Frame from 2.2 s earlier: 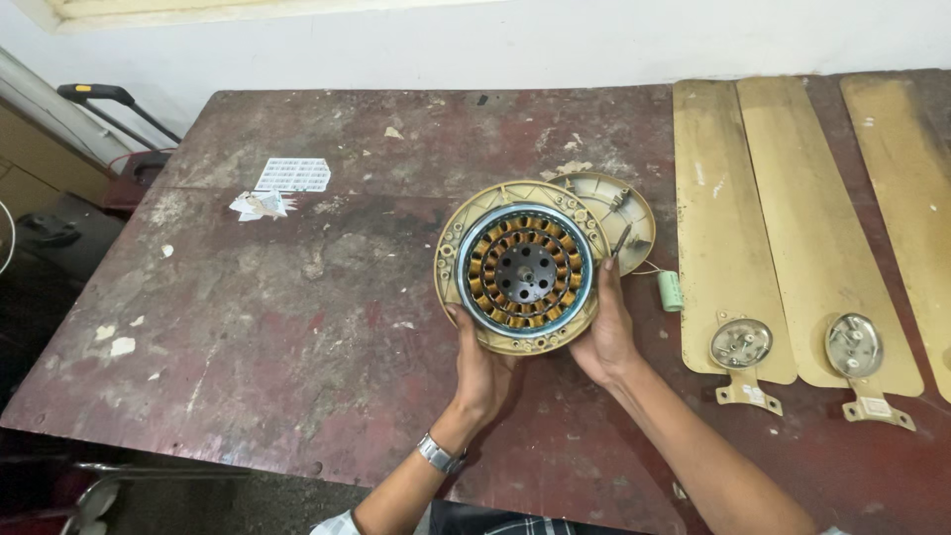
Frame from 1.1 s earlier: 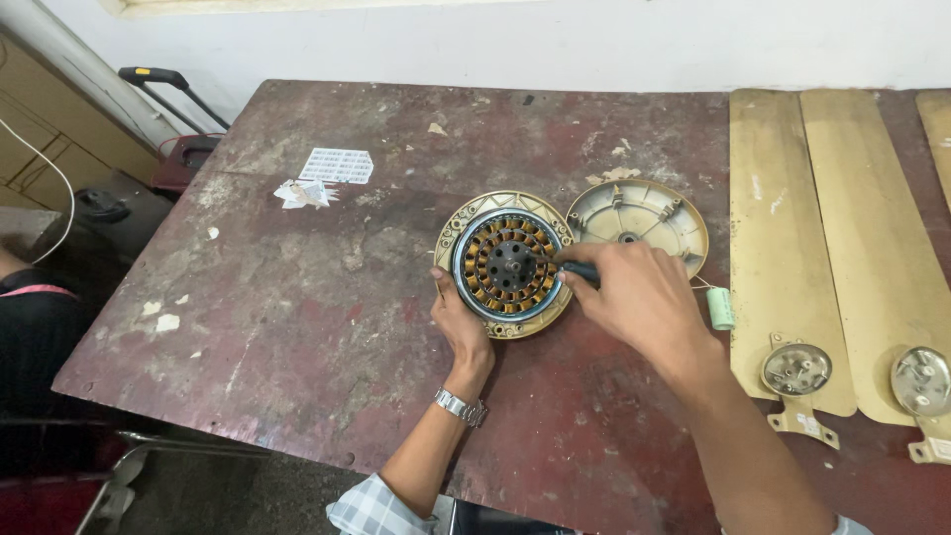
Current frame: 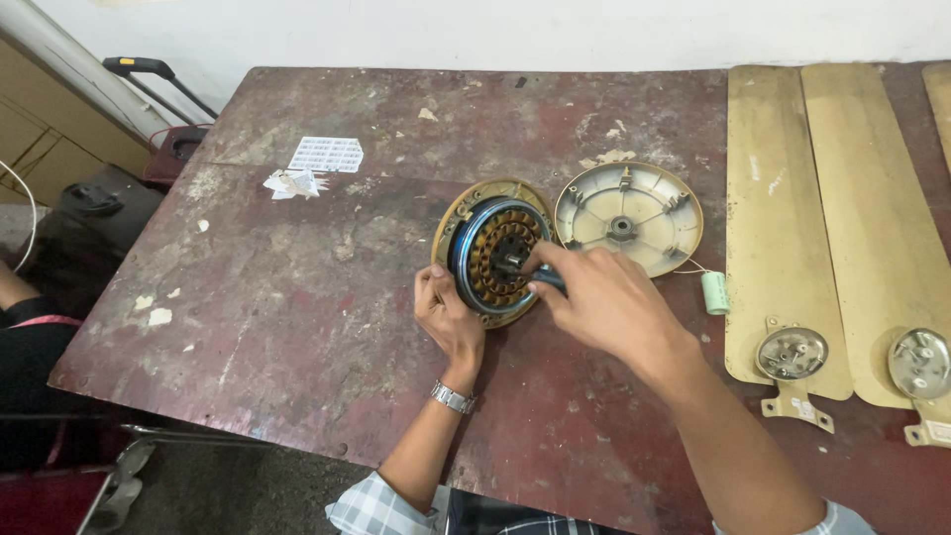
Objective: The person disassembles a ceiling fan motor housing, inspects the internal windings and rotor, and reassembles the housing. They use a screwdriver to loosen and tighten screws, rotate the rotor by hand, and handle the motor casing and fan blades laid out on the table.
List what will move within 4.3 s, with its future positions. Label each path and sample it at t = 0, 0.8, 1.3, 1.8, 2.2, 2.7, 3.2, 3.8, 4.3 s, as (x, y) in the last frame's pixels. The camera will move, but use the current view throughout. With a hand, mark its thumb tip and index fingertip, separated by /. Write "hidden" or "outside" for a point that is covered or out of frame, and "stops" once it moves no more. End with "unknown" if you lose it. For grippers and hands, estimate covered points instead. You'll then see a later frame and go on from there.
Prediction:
dark green-handled screwdriver: (541, 273) (567, 270) (548, 292) (556, 269) (577, 262) (574, 249) (569, 256) (592, 257) (596, 250)
left hand: (437, 265)/(462, 284) (445, 266)/(463, 288) (449, 268)/(464, 277) (452, 268)/(467, 283) (460, 271)/(469, 276) (458, 272)/(467, 290) (457, 273)/(465, 286) (462, 273)/(468, 292) (468, 274)/(473, 288)
right hand: (538, 290)/(538, 266) (559, 281)/(557, 253) (548, 304)/(543, 277) (555, 286)/(554, 265) (573, 273)/(576, 249) (567, 262)/(568, 242) (573, 275)/(571, 255) (586, 275)/(586, 253) (580, 261)/(584, 244)

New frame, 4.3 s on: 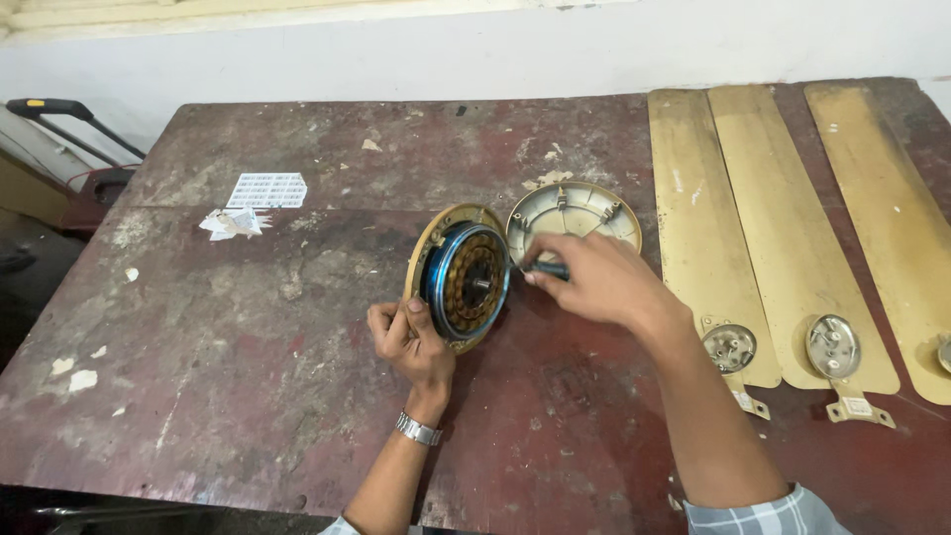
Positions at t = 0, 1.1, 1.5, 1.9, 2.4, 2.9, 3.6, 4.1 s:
dark green-handled screwdriver: (539, 267) (539, 285) (527, 288) (537, 270) (520, 285) (526, 302) stops
left hand: (419, 302)/(426, 315) (420, 301)/(426, 303) (423, 303)/(429, 299) (414, 303)/(424, 314) (428, 304)/(427, 293) (433, 304)/(419, 276) (440, 306)/(425, 277) (443, 304)/(426, 276)
right hand: (525, 280)/(527, 262) (530, 300)/(531, 274) (507, 303)/(503, 279) (525, 283)/(524, 247) (510, 302)/(505, 282) (527, 318)/(531, 305) (520, 321)/(543, 335) (523, 320)/(538, 334)

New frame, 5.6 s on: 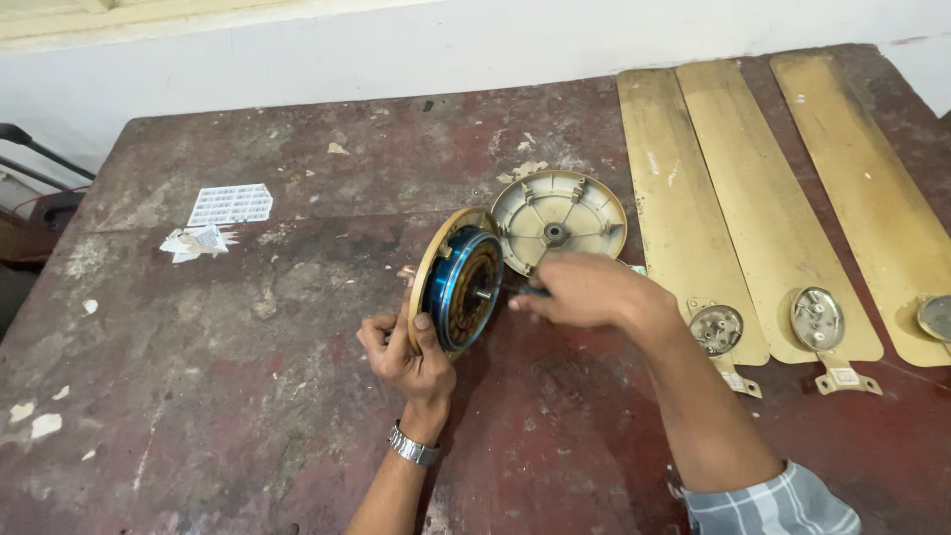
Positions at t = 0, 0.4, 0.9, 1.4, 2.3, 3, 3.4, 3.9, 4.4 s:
dark green-handled screwdriver: (526, 291) (522, 284) (526, 298) (514, 312) (533, 274) (557, 365) (547, 378) stops
right hand: (509, 310)/(553, 314) (498, 299)/(534, 305) (506, 320)/(540, 324) (507, 326)/(532, 340) (519, 296)/(547, 306) (549, 380)/(557, 378) (541, 398)/(546, 388) (541, 393)/(544, 379) (542, 395)/(545, 379)

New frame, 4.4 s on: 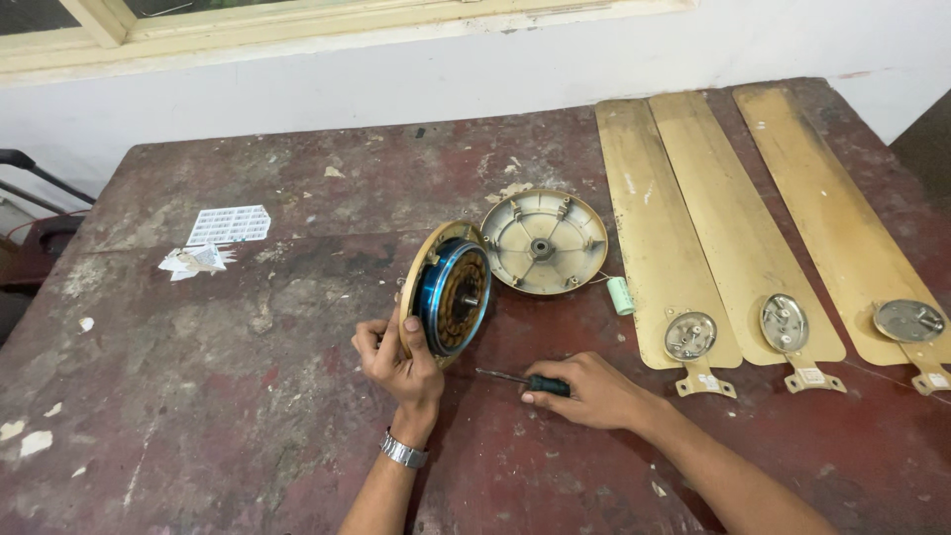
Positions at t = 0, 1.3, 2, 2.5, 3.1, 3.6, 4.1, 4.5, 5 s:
dark green-handled screwdriver: (530, 382) (530, 379) (529, 316) (522, 323) (554, 315) (557, 341) (537, 353) stops
right hand: (527, 399)/(530, 385) (527, 396)/(527, 375) (534, 332)/(526, 304) (529, 335)/(518, 311) (553, 331)/(545, 308) (563, 344)/(554, 331) (542, 355)/(535, 342) stops

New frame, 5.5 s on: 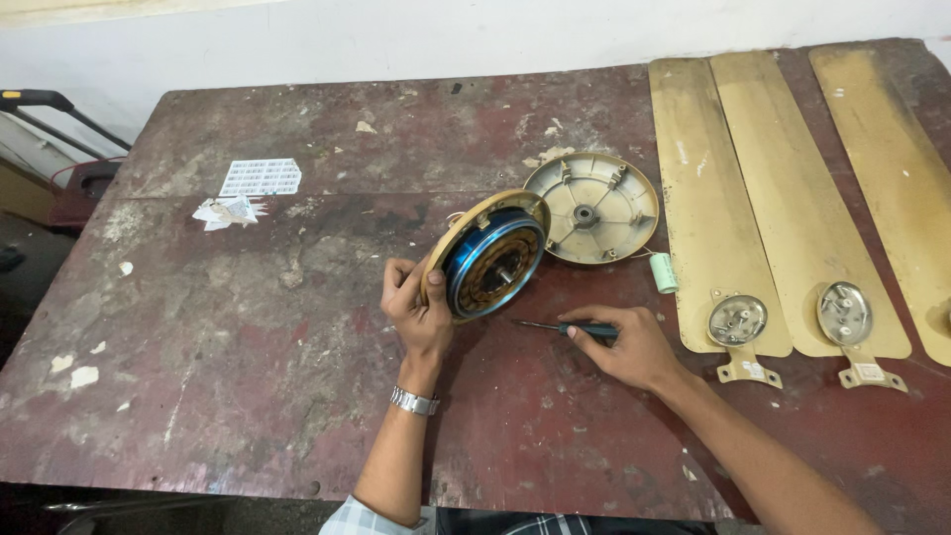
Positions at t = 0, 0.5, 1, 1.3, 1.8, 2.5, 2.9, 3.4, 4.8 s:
fan motor assembly with copper windings: (487, 257) (487, 265) (482, 264) (483, 266) (486, 264) (486, 264) (486, 262) (452, 256) (452, 259)
dark green-handled screwdriver: (569, 327) (569, 327) (569, 328) (571, 326) (569, 323) (571, 312) (575, 307) (580, 306) (583, 299)
left hand: (441, 270)/(435, 246) (438, 266)/(436, 244) (437, 265)/(435, 246) (439, 268)/(436, 245) (439, 266)/(436, 244) (440, 264)/(437, 244) (437, 263)/(435, 246) (391, 252)/(409, 278) (424, 263)/(397, 250)
right hand: (573, 332)/(567, 319) (571, 332)/(565, 319) (572, 331)/(566, 318) (571, 331)/(567, 316) (573, 330)/(567, 315) (574, 322)/(569, 301) (580, 318)/(575, 295) (583, 310)/(581, 292) (585, 306)/(585, 287)

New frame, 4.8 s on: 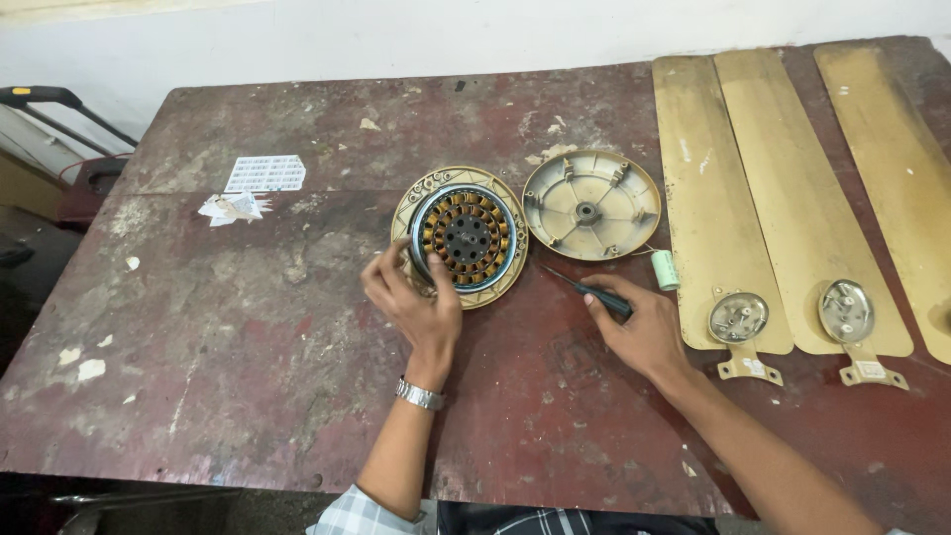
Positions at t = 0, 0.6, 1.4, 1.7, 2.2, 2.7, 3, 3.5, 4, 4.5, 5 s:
round brown and cream motor cover: (591, 207) (599, 207) (595, 230) (565, 233) (587, 244) (613, 267) (624, 281) (618, 290) (621, 290) (634, 303) (637, 289)
left hand: (430, 253)/(404, 239) (549, 306)/(537, 258) (524, 269)/(504, 244) (530, 269)/(507, 238) (534, 294)/(502, 245) (546, 321)/(542, 269) (576, 344)/(569, 280) (613, 378)/(599, 304) (545, 316)/(500, 257) (599, 382)/(570, 322) (546, 327)/(529, 294)
right hand: (590, 298)/(591, 279) (594, 286)/(607, 251) (605, 287)/(615, 274) (589, 315)/(593, 299) (584, 303)/(591, 252) (611, 302)/(586, 289) (640, 293)/(636, 312) (648, 297)/(597, 292) (649, 306)/(603, 296) (656, 301)/(598, 294) (667, 293)/(612, 287)

